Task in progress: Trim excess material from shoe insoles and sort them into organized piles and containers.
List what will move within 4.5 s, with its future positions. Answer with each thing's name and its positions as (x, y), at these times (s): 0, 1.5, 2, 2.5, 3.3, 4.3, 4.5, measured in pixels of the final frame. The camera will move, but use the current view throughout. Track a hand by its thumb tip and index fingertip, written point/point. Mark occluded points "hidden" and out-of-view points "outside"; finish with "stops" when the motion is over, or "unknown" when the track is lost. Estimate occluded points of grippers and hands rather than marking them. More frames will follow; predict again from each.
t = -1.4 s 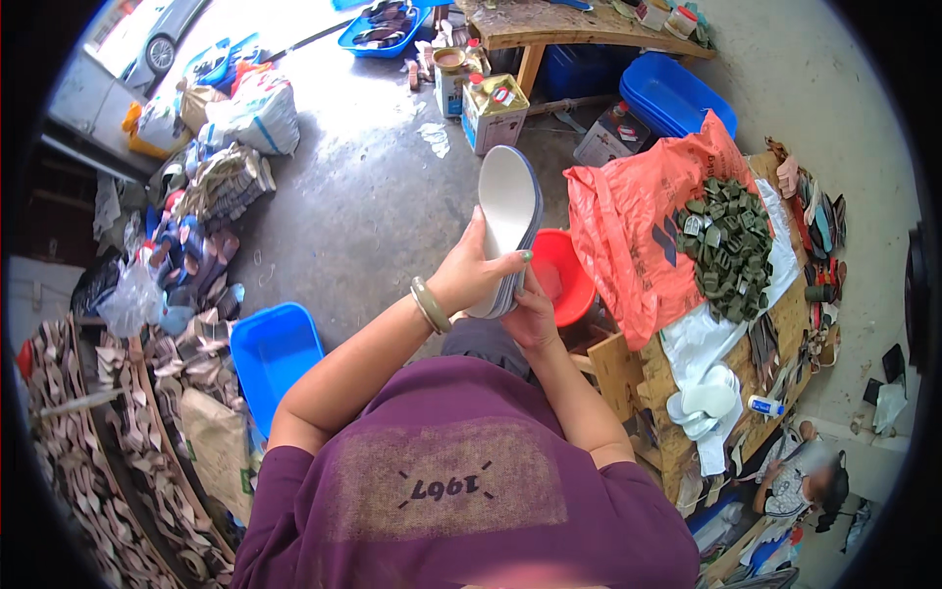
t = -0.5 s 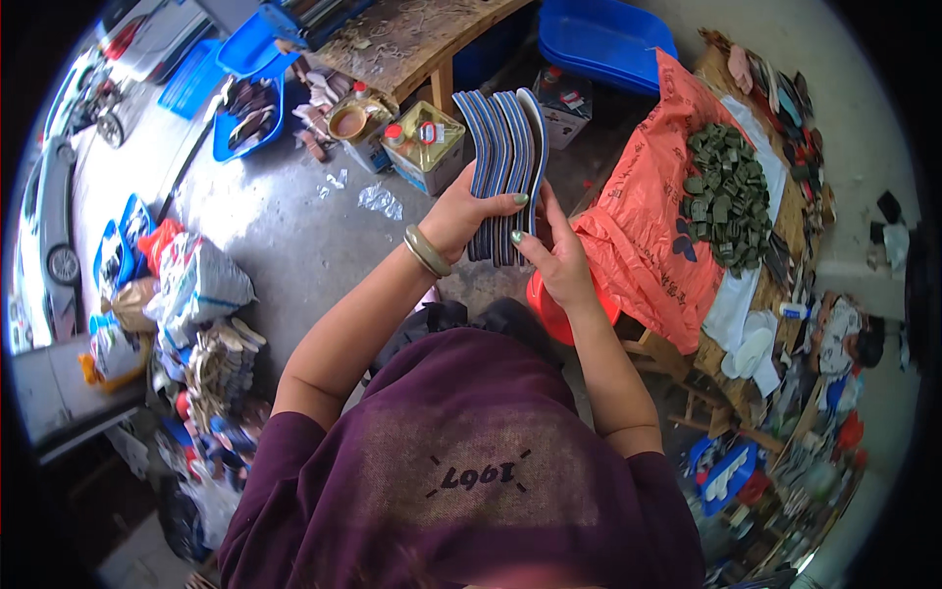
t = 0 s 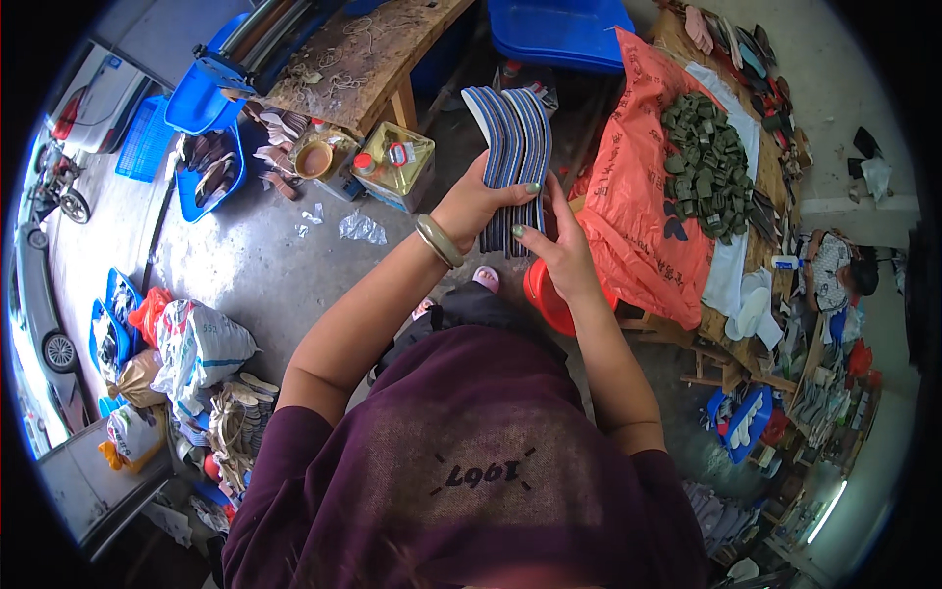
stack of white and blue insoles: (512, 165) (278, 136) (320, 101) (367, 35) (377, 36) stops
blue insole: (384, 1) (384, 1) (384, 1) (384, 1) (373, 14) outside outside
left hand: (533, 189)/(532, 160) (271, 161)/(298, 150) (313, 147)/(330, 141) (385, 59)/(372, 81) (388, 66)/(371, 81) (362, 68)/(349, 85) (357, 69)/(348, 81)
right hand: (522, 230)/(545, 169) (394, 120)/(385, 113) outside outside (406, 8)/(394, 1) outside/(346, 4) outside/(342, 6)

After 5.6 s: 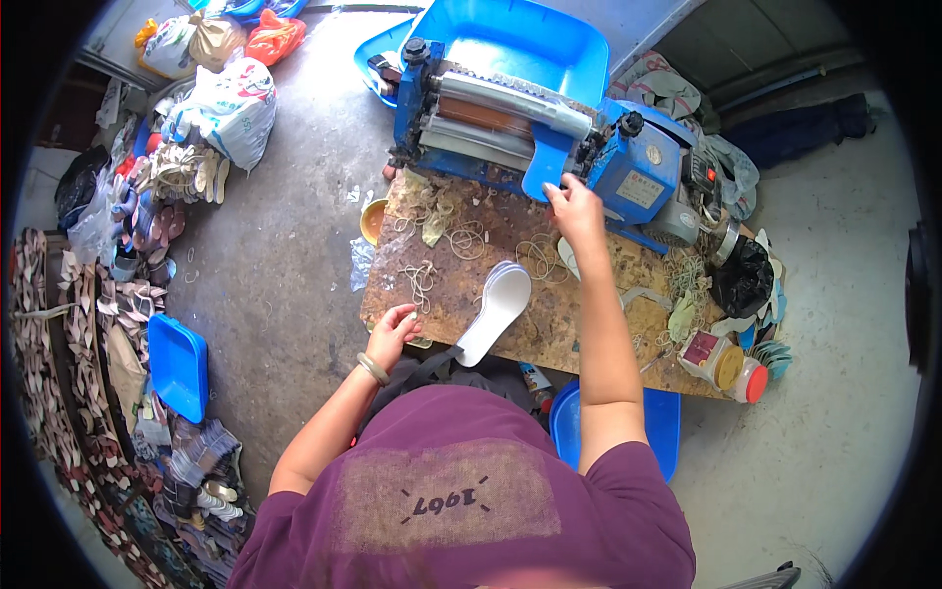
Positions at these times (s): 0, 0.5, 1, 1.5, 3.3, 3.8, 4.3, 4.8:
blue insole: (546, 161) (559, 112) (595, 36) (453, 211) outside (478, 188) (511, 146) (525, 98)
left hand: (413, 316)/(415, 307) (404, 333)/(405, 326) (452, 275)/(453, 256) (450, 249)/(460, 256) (417, 242)/(425, 230) (463, 240)/(470, 249) (503, 167)/(510, 184) (422, 246)/(431, 250)
right hand: (550, 187)/(544, 183) (579, 68)/(571, 60) (641, 6)/outside (502, 142)/(502, 118) outside (557, 94)/(566, 80) (575, 97)/(574, 81) (542, 61)/(551, 44)

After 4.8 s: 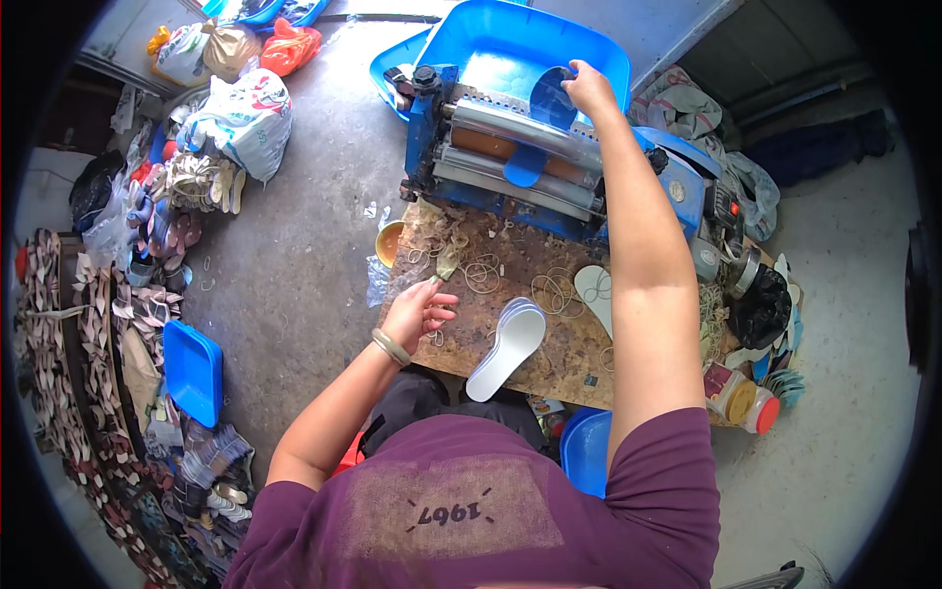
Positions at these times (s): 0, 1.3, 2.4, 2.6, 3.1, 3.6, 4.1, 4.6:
blue insole: (542, 122) (531, 224) (576, 101) (599, 81) (683, 64) (543, 240) (577, 207) (585, 147)
left hand: (434, 283)/(444, 285) (517, 256)/(522, 263) (431, 325)/(435, 324) (455, 308)/(461, 297) (465, 171)/(457, 146) (522, 281)/(526, 289) (567, 232)/(574, 242) (492, 256)/(495, 260)
right hand: (559, 82)/(568, 63) (630, 184)/(630, 164) (600, 54)/(591, 47) (643, 30)/(636, 24) unknown

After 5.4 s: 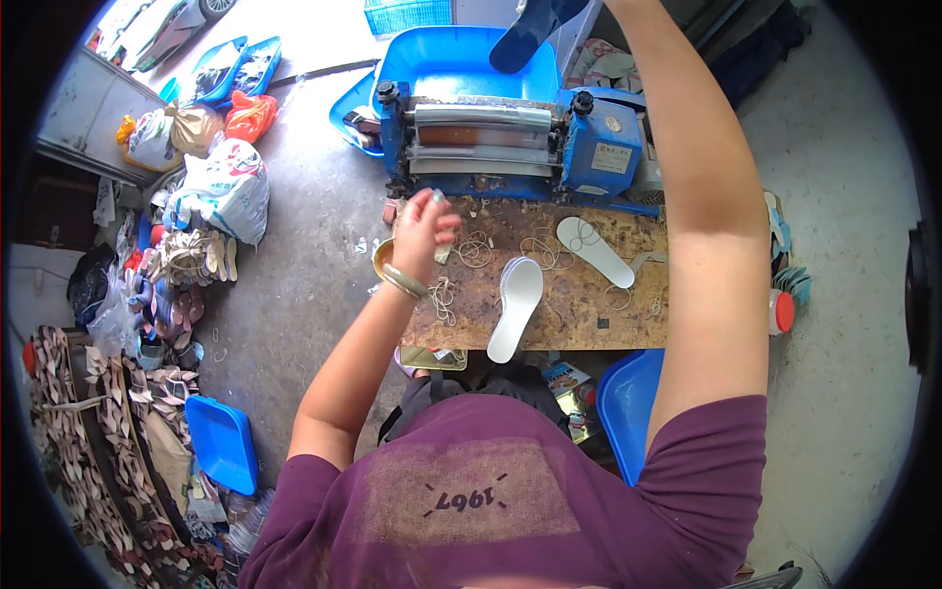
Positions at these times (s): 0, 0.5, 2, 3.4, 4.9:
blue insole: (536, 29) (431, 162) (478, 70) (408, 70) (504, 138)
left hand: (436, 197)/(435, 192) (412, 215)/(417, 220) (448, 252)/(449, 252) (417, 199)/(450, 195) (452, 206)/(474, 234)
right hand: outside (436, 79)/(426, 64) (496, 46)/(487, 43) (492, 130)/(477, 111) (511, 96)/(511, 88)

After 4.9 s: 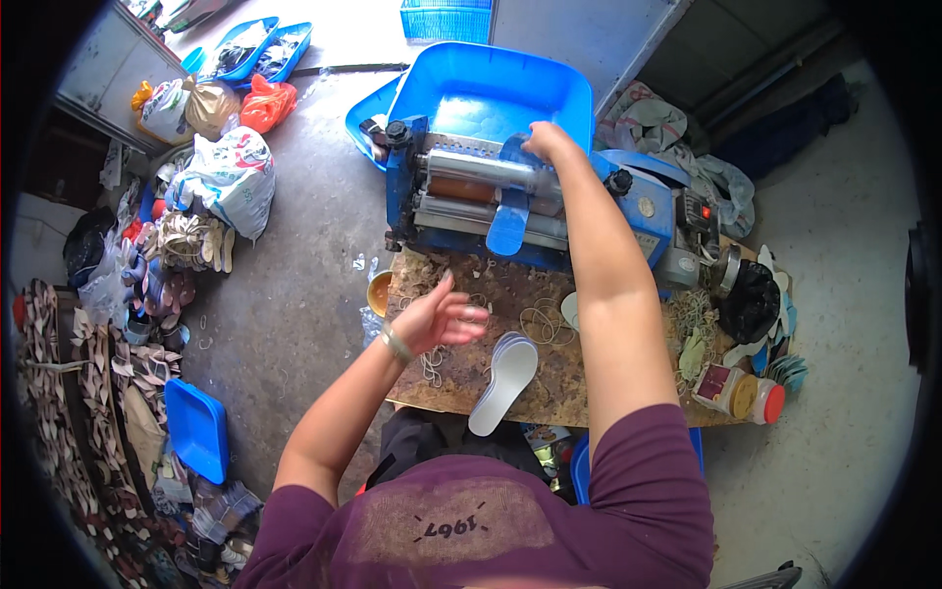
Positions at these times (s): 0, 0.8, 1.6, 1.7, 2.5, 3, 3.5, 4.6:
stack of white and blue insoles: (505, 381) (505, 381) (502, 381) (502, 380) (487, 384) (454, 383) (390, 396) (306, 410)
blue insole: (514, 194) (541, 85) (677, 372) (665, 374) (656, 364) (662, 374) stops
left hand: (446, 275)/(467, 298) (447, 377)/(443, 363) (491, 381)/(471, 356) (496, 380)/(476, 357) (483, 370)/(490, 375) (444, 368)/(461, 365) (369, 382)/(418, 365) (299, 413)/(354, 385)
right hand: (528, 141)/(529, 130) (580, 49)/(571, 37) (678, 409)/(684, 402) (664, 411)/(669, 404) (668, 398)/(678, 399) (500, 376)/(503, 345) (416, 416)/(419, 367) (566, 269)/(591, 270)

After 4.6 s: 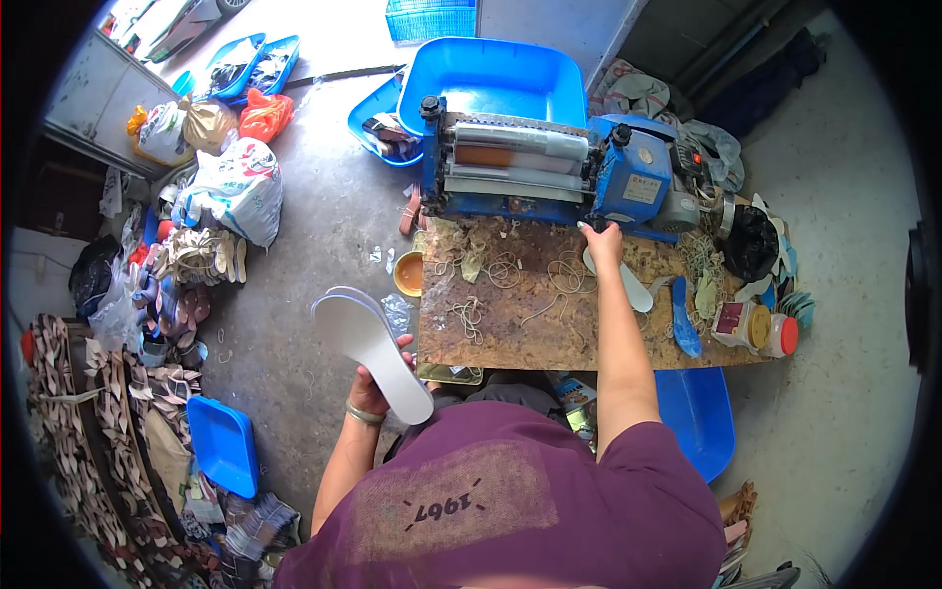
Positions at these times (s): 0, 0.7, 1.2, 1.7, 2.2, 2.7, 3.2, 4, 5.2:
stack of white and blue insoles: (374, 350) (355, 365) (366, 358) (421, 339) (428, 351) (415, 355) (412, 358) (426, 369) (414, 358)
black roller adjustment knob: (621, 134) (621, 134) (621, 134) (621, 134) (621, 134) (621, 134) (614, 122) (619, 124) (606, 114)
left hand: (357, 369)/(406, 341) (341, 385)/(384, 358) (349, 379)/(393, 352) (398, 353)/(442, 335) (406, 363)/(450, 349) (394, 367)/(438, 353) (397, 378)/(436, 355) (409, 386)/(446, 361) (400, 371)/(438, 338)
right hand: (585, 226)/(607, 225) (405, 199)/(415, 211) (409, 202)/(416, 215) (596, 224)/(604, 226) (571, 211)/(574, 220) (618, 177)/(635, 177) (623, 141)/(625, 132) (624, 141)/(625, 133) (610, 135)/(606, 128)

